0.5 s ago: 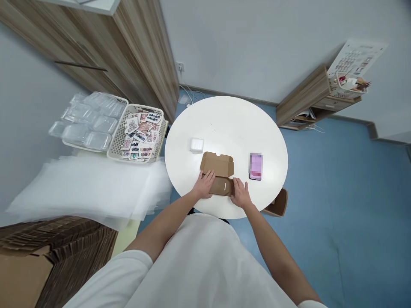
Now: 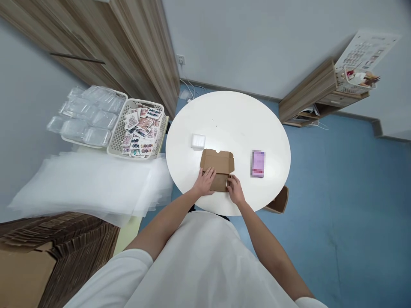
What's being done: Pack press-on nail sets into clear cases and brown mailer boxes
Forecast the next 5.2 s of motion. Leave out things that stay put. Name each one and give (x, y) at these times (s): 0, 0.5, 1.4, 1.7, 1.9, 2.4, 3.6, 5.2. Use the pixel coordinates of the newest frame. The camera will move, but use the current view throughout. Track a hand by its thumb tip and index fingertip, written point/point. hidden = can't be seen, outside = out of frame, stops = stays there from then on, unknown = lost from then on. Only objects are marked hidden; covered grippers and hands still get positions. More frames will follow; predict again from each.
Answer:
brown cardboard mailer box: (217, 171) (217, 172) (220, 170) (226, 168) (229, 167) (230, 164) (225, 167) (225, 167)
left hand: (214, 192)/(217, 172) (214, 193)/(217, 173) (204, 182)/(200, 172) (212, 183)/(212, 171) (214, 182)/(213, 170) (199, 167)/(198, 161) (221, 190)/(224, 168) (186, 148)/(187, 146)
right hand: (230, 187)/(228, 179) (227, 184)/(228, 180) (228, 182)/(232, 181) (234, 186)/(235, 181) (237, 185)/(238, 179) (228, 173)/(235, 163) (234, 180)/(236, 181) (202, 163)/(204, 150)

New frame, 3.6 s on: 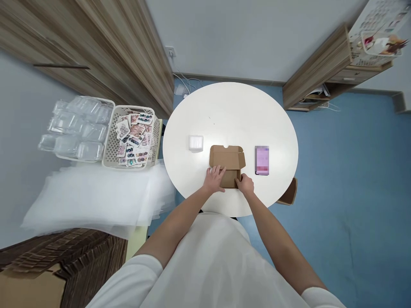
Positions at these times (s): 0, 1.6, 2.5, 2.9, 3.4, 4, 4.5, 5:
white foam-wrapped nail case: (196, 143) (196, 143) (186, 159) (220, 167) (226, 181) (224, 177) (224, 181) (224, 181)
left hand: (225, 192)/(226, 168) (183, 152)/(185, 150) (178, 160)/(181, 157) (209, 170)/(214, 165) (220, 185)/(223, 182) (217, 184)/(217, 178) (215, 185)/(217, 180) (212, 180)/(211, 175)
right hand: (237, 180)/(240, 180) (201, 167)/(202, 153) (194, 166)/(193, 156) (230, 178)/(229, 165) (235, 192)/(227, 180) (230, 185)/(227, 176) (233, 184)/(230, 181) (236, 180)/(238, 180)

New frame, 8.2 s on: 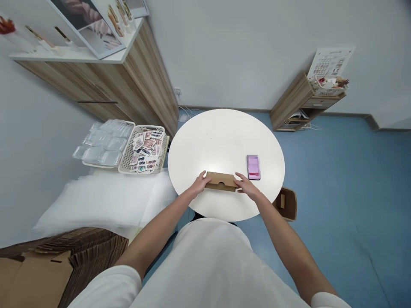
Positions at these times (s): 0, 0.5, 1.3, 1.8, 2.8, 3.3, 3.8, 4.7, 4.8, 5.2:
brown cardboard mailer box: (221, 181) (228, 179) (229, 181) (229, 184) (230, 188) (228, 185) (225, 177) (226, 181) (227, 183) (241, 188)
left hand: (211, 177)/(207, 172) (219, 190)/(219, 175) (221, 194)/(220, 179) (217, 191)/(218, 176) (219, 192)/(212, 170) (216, 187)/(215, 176) (198, 170)/(208, 171) (205, 184)/(205, 174) (207, 186)/(207, 175) (235, 194)/(233, 181)
right hand: (235, 180)/(235, 174) (251, 189)/(247, 174) (260, 180)/(253, 174) (257, 186)/(251, 175) (260, 184)/(251, 176) (252, 192)/(250, 178) (244, 193)/(238, 192) (229, 196)/(240, 183) (231, 198)/(242, 185) (269, 202)/(270, 197)

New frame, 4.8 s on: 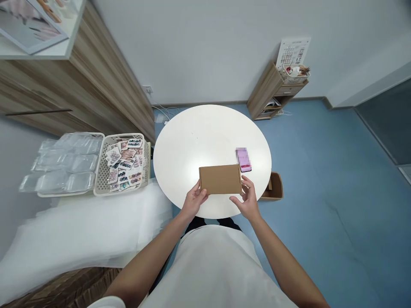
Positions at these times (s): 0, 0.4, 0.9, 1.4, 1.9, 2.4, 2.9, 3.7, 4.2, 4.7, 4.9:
brown cardboard mailer box: (220, 180) (234, 182) (275, 191) (283, 186) (283, 186) hidden hidden hidden hidden hidden hidden
left hand: (206, 190)/(203, 178) (235, 191)/(230, 179) (297, 191)/(293, 177) (310, 187)/(306, 172) (292, 190)/(283, 178) (201, 214)/(193, 203) (144, 222)/(139, 213) unknown
right hand: (233, 197)/(241, 182) (266, 191)/(266, 186) (315, 202)/(318, 196) (326, 207)/(330, 203) (306, 191)/(300, 187) (228, 192)/(223, 187) (166, 200)/(161, 196) (130, 169)/(122, 163) (119, 165)/(117, 153) unknown

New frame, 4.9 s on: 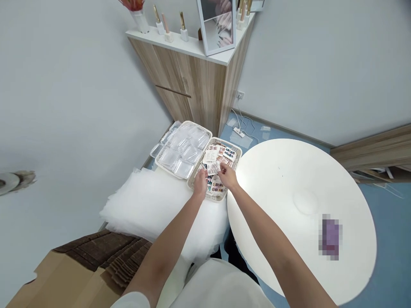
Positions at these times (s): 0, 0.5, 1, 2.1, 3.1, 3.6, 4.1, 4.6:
press-on nail card: (213, 169) (247, 199) (289, 240) (272, 224) (264, 204) stops
left hand: (202, 169)/(208, 169) (238, 196)/(242, 193) (289, 238)/(285, 239) (269, 224)/(264, 217) (260, 209)/(254, 202) (231, 213)/(226, 205) (179, 157)/(178, 154) (178, 153)/(183, 154)
right hand: (220, 173)/(217, 166) (256, 206)/(255, 193) (298, 252)/(295, 237) (279, 238)/(280, 224) (282, 231)/(282, 214) (257, 216)/(251, 207) (202, 163)/(201, 153) (195, 154)/(196, 147)

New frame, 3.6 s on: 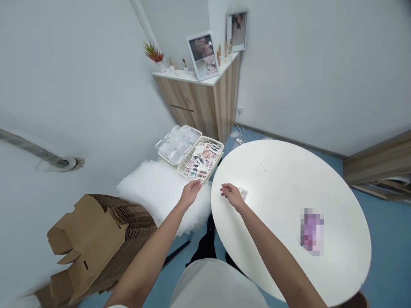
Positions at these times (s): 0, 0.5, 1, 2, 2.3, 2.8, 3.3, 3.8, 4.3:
clear hinged plastic case: hidden hidden (180, 150) (276, 230) (291, 253) (277, 262) (277, 261) (281, 247) (274, 235)
left hand: (202, 185)/(201, 182) (172, 147)/(174, 147) (172, 144)/(176, 147) (268, 235)/(262, 230) (283, 261)/(277, 248) (278, 283)/(279, 246) (274, 279)/(276, 246) (275, 260)/(271, 235) (259, 225)/(257, 218)
right hand: (224, 191)/(222, 186) (188, 153)/(189, 146) (185, 147)/(188, 143) (277, 245)/(280, 227) (289, 272)/(293, 253) (281, 283)/(278, 254) (280, 281)/(274, 253) (296, 246)/(288, 238) (301, 248)/(295, 237)

